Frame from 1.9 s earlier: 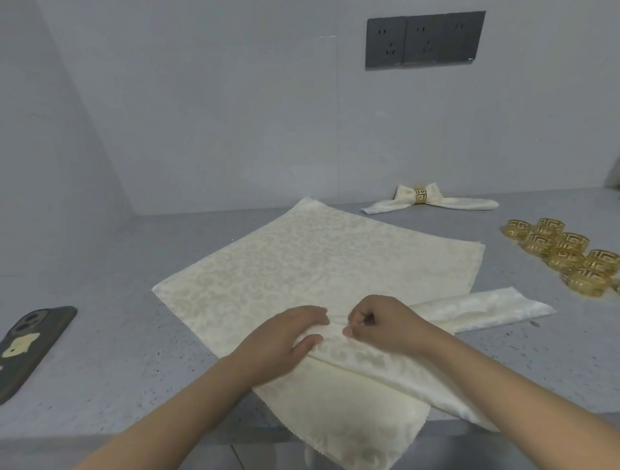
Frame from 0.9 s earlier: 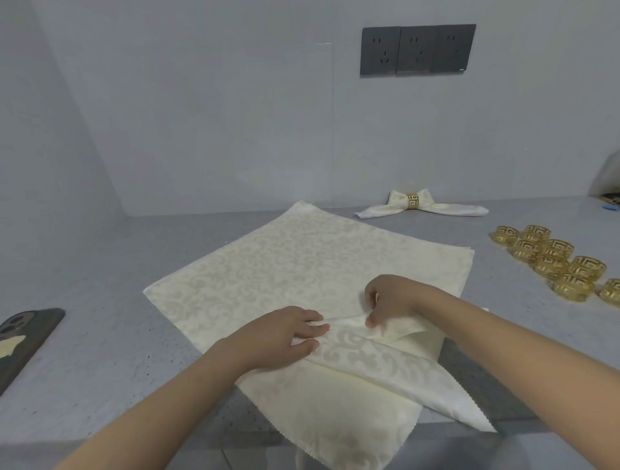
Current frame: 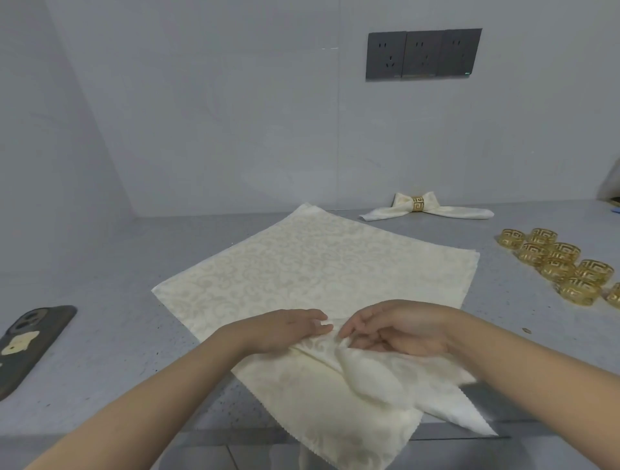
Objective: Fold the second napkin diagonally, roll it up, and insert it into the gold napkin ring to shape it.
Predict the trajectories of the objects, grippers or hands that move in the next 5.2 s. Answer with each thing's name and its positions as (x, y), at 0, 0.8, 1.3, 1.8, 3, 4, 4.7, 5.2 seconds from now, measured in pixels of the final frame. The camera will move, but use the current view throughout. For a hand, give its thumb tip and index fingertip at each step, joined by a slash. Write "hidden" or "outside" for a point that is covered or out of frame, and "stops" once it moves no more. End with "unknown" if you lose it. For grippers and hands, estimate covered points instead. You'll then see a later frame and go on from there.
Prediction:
cream patterned cloth napkin: (363, 360) (334, 365) (329, 357) (320, 356) (328, 344) (346, 332) (344, 333) (347, 325)
left hand: (331, 324)/(331, 316) (328, 370)/(335, 322) (339, 372)/(341, 329) (304, 385)/(310, 335) (310, 327)/(314, 314) (336, 328)/(350, 303) (347, 338)/(352, 310) (349, 328)/(353, 309)
right hand: (355, 333)/(339, 338) (332, 346)/(334, 338) (337, 324)/(340, 328) (338, 325)/(343, 330) (350, 320)/(340, 323) (353, 327)/(345, 313) (350, 336)/(350, 326) (353, 327)/(351, 325)

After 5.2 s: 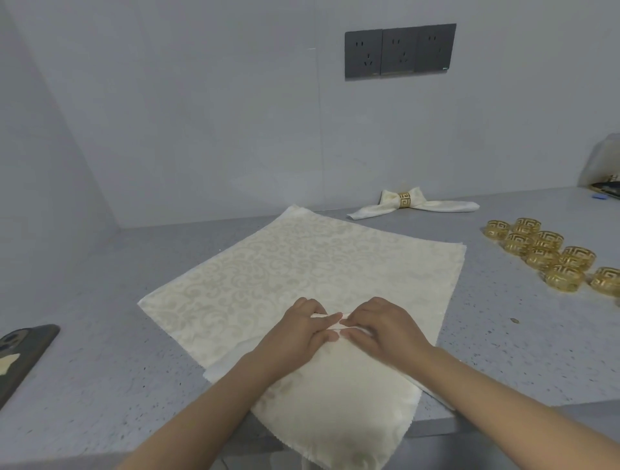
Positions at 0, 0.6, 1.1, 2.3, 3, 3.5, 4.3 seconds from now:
cream patterned cloth napkin: (337, 327) (391, 289) (476, 279) (390, 263) (366, 275) (368, 281) (370, 285)
gold napkin ring: (564, 278) (564, 278) (569, 275) (505, 282) (451, 301) (437, 317) (426, 308)
left hand: (339, 330)/(343, 310) (375, 288)/(379, 275) (467, 280)/(461, 275) (378, 269)/(377, 260) (358, 278)/(355, 268) (356, 284)/(357, 268) (358, 287)/(360, 269)
right hand: (343, 328)/(341, 326) (442, 286)/(432, 278) (563, 292)/(579, 271) (495, 292)/(506, 271) (443, 316)/(454, 287) (429, 336)/(427, 303) (414, 326)/(420, 300)

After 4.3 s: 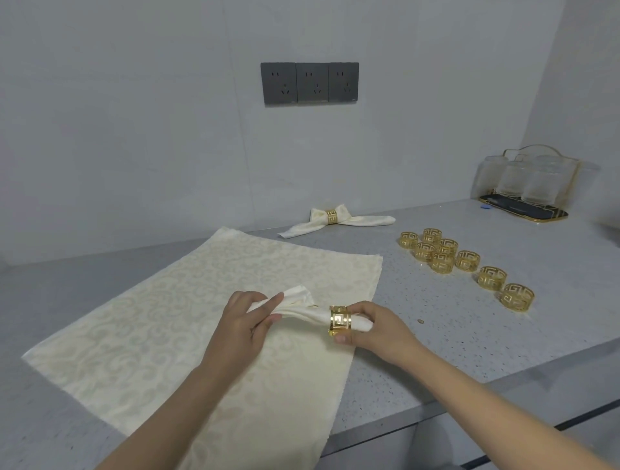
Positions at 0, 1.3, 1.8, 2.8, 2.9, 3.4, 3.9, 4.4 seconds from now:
cream patterned cloth napkin: (289, 304) (300, 339) (305, 342) (301, 348) stops
gold napkin ring: (340, 321) (327, 340) (329, 340) (319, 337) (320, 336) (317, 339) (313, 339) (304, 343)
left hand: (276, 308)/(279, 289) (288, 339)/(301, 323) (289, 343)/(303, 325) (305, 326)/(315, 320) (305, 326)/(315, 320) (299, 337)/(307, 326) (323, 362)/(319, 320) (307, 360)/(309, 332)
right hand: (331, 339)/(338, 313) (317, 362)/(309, 329) (324, 363)/(316, 333) (312, 358)/(315, 325) (313, 358)/(319, 326) (312, 359)/(323, 327) (325, 338)/(317, 325) (321, 344)/(318, 327)

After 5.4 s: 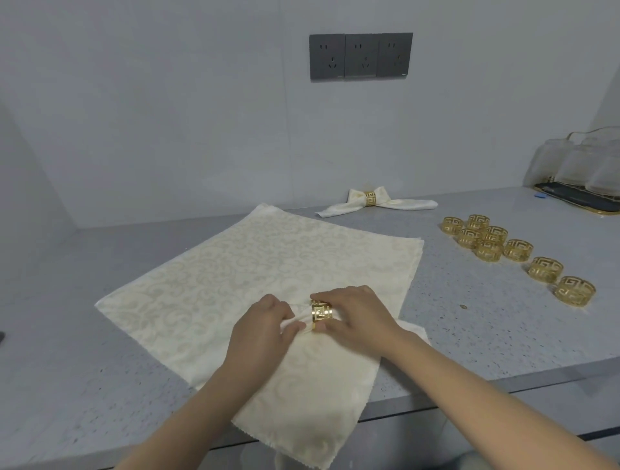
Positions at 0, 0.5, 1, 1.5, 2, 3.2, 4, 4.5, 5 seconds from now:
cream patterned cloth napkin: (316, 312) (320, 322) (315, 324) (318, 296) (319, 292) (332, 268) (380, 202) (374, 200) (374, 206)
gold napkin ring: (322, 312) (322, 318) (315, 321) (319, 293) (320, 289) (332, 265) (382, 197) (375, 197) (375, 203)
left hand: (302, 319)/(292, 318) (293, 307)/(277, 323) (296, 290)/(293, 294) (316, 292)/(287, 269) (320, 296)/(306, 269) (331, 259)/(324, 258) (362, 197)/(358, 195) (358, 193)/(355, 193) (355, 199)/(354, 202)
right hand: (312, 318)/(308, 289) (348, 291)/(352, 313) (334, 302)/(339, 312) (335, 281)/(340, 287) (339, 264)/(336, 277) (360, 255)/(355, 251) (404, 191)/(405, 193) (397, 191)/(396, 191) (398, 198)/(400, 196)

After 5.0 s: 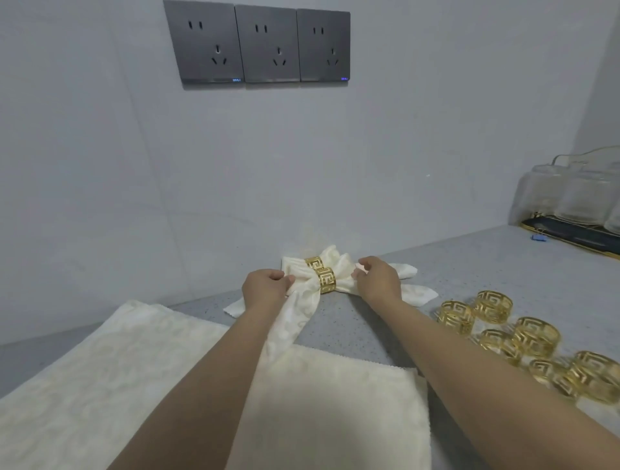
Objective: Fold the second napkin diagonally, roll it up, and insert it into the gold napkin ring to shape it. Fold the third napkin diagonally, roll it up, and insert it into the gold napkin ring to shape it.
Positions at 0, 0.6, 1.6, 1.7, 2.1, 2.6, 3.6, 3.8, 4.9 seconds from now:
cream patterned cloth napkin: (145, 397) (145, 397) (145, 397) (145, 397) (183, 449) outside outside outside outside
left hand: (293, 277)/(290, 283) (242, 404)/(252, 412) unknown
right hand: (360, 267)/(361, 260) (294, 379)/(281, 354) unknown

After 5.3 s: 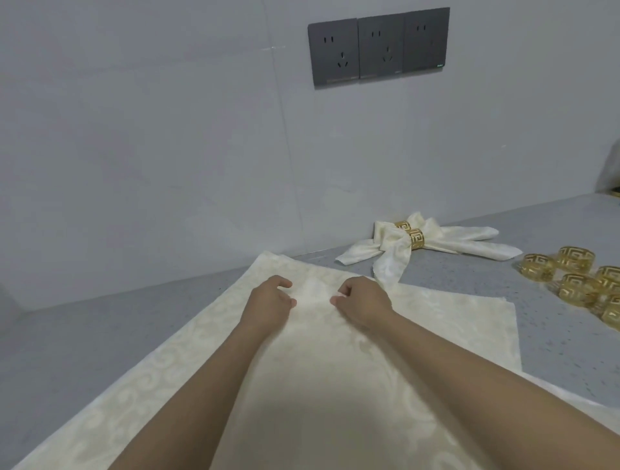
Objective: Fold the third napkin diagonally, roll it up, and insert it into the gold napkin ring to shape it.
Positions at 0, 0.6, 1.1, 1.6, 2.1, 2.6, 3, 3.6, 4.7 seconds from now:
cream patterned cloth napkin: (329, 397) (321, 390) (323, 401) (325, 397) (320, 400) (321, 399) (322, 401) (324, 426) (325, 438)
left hand: (293, 297)/(291, 285) (302, 295)/(301, 295) (301, 306)/(299, 293) (297, 301)/(300, 293) (297, 317)/(305, 315) (314, 324)/(307, 318) (313, 323)/(310, 320) (299, 343)/(315, 343) (307, 346)/(307, 351)
right hand: (332, 296)/(340, 298) (326, 289)/(329, 301) (324, 297)/(327, 292) (328, 297)/(326, 297) (335, 304)/(324, 308) (316, 316)/(327, 311) (319, 312)/(321, 310) (329, 337)/(324, 336) (329, 338)/(334, 334)

